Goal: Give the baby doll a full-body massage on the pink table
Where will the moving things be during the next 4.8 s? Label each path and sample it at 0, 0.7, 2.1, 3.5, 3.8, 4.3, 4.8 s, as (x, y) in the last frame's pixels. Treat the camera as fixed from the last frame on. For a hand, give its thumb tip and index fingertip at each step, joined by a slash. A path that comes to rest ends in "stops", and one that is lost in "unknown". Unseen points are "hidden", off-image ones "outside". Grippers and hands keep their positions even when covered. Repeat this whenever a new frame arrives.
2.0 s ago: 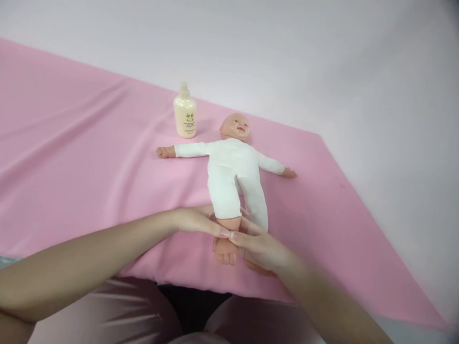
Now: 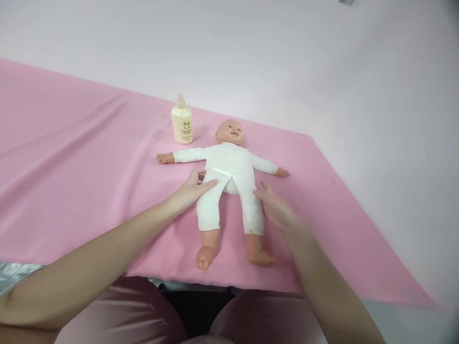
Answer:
left hand: (218, 180)/(213, 171) (229, 213)/(222, 220) (226, 259)/(250, 236) (232, 267)/(243, 239) (232, 268)/(244, 240) (238, 264)/(248, 233) (233, 265)/(250, 228)
right hand: (254, 189)/(261, 180) (248, 213)/(235, 215) (243, 252)/(229, 250) (238, 260)/(216, 238) (238, 259)/(224, 244) (230, 241)/(214, 224) (233, 236)/(229, 246)

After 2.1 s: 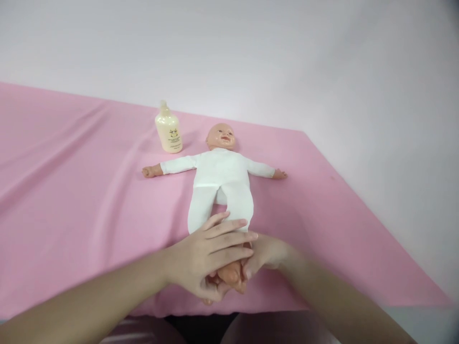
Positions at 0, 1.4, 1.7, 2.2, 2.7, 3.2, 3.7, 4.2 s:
left hand: (226, 285)/(251, 256) (233, 302)/(243, 263) (232, 305)/(244, 263) (239, 294)/(248, 255) (233, 298)/(250, 249) (223, 266)/(245, 243) (241, 256)/(250, 253) (252, 171)/(257, 170)
right hand: (243, 282)/(228, 276) (238, 294)/(212, 264) (238, 292)/(221, 270) (228, 269)/(210, 246) (231, 264)/(227, 274) (231, 259)/(224, 259) (232, 253)/(221, 238) (250, 201)/(226, 221)

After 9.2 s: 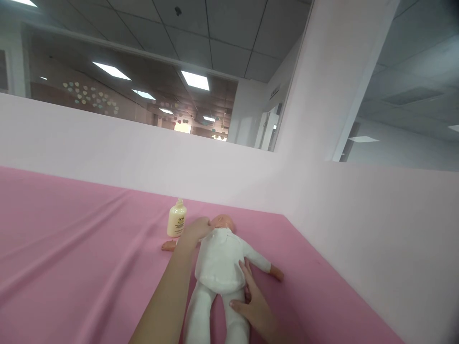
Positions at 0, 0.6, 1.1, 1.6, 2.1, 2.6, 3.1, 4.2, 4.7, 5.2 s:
left hand: (212, 231)/(209, 232) (201, 216)/(202, 218) (168, 208)/(177, 200) (166, 205)/(176, 198) (166, 209)/(175, 200) (167, 209)/(177, 199) (164, 207)/(176, 200) (241, 251)/(236, 237) (237, 251)/(235, 236) (233, 248)/(235, 241)

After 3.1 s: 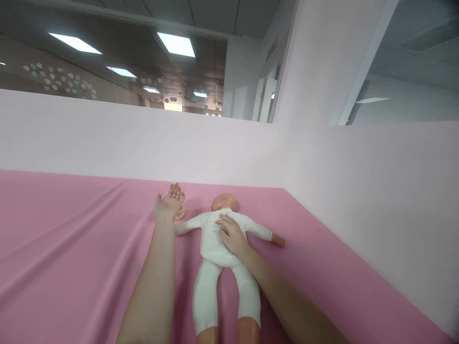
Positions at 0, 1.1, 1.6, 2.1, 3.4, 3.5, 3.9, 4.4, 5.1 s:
left hand: (160, 193)/(171, 184) (243, 227)/(237, 214) (239, 227)/(236, 213) (234, 225)/(237, 218) (225, 227)/(220, 217) (226, 228)/(221, 217) (228, 237)/(227, 223) (230, 242)/(234, 228) (226, 238)/(228, 223)

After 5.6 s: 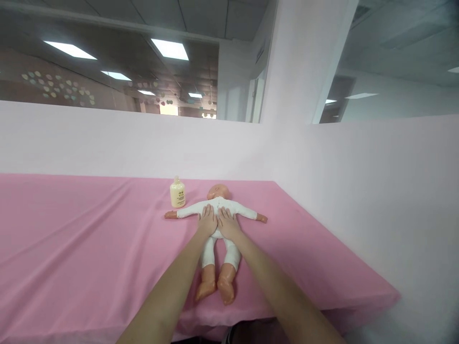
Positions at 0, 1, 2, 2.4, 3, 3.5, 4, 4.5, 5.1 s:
left hand: (215, 215)/(213, 206) (216, 209)/(219, 210) (211, 207)/(207, 201) (203, 206)/(202, 205) (197, 208)/(195, 210) stops
right hand: (218, 219)/(219, 209) (218, 213)/(217, 202) (225, 207)/(228, 200) (233, 207)/(234, 203) (241, 207)/(242, 211) stops

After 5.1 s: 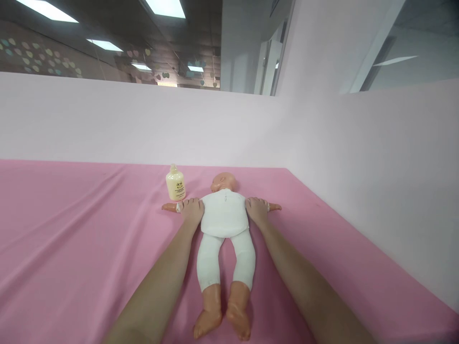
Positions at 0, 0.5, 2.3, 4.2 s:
left hand: (200, 201)/(199, 201) (204, 201)/(201, 200) (239, 226)/(239, 226) (222, 234)/(225, 224)
right hand: (249, 200)/(249, 204) (245, 200)/(247, 201) (220, 255)/(211, 243) (222, 228)/(223, 227)

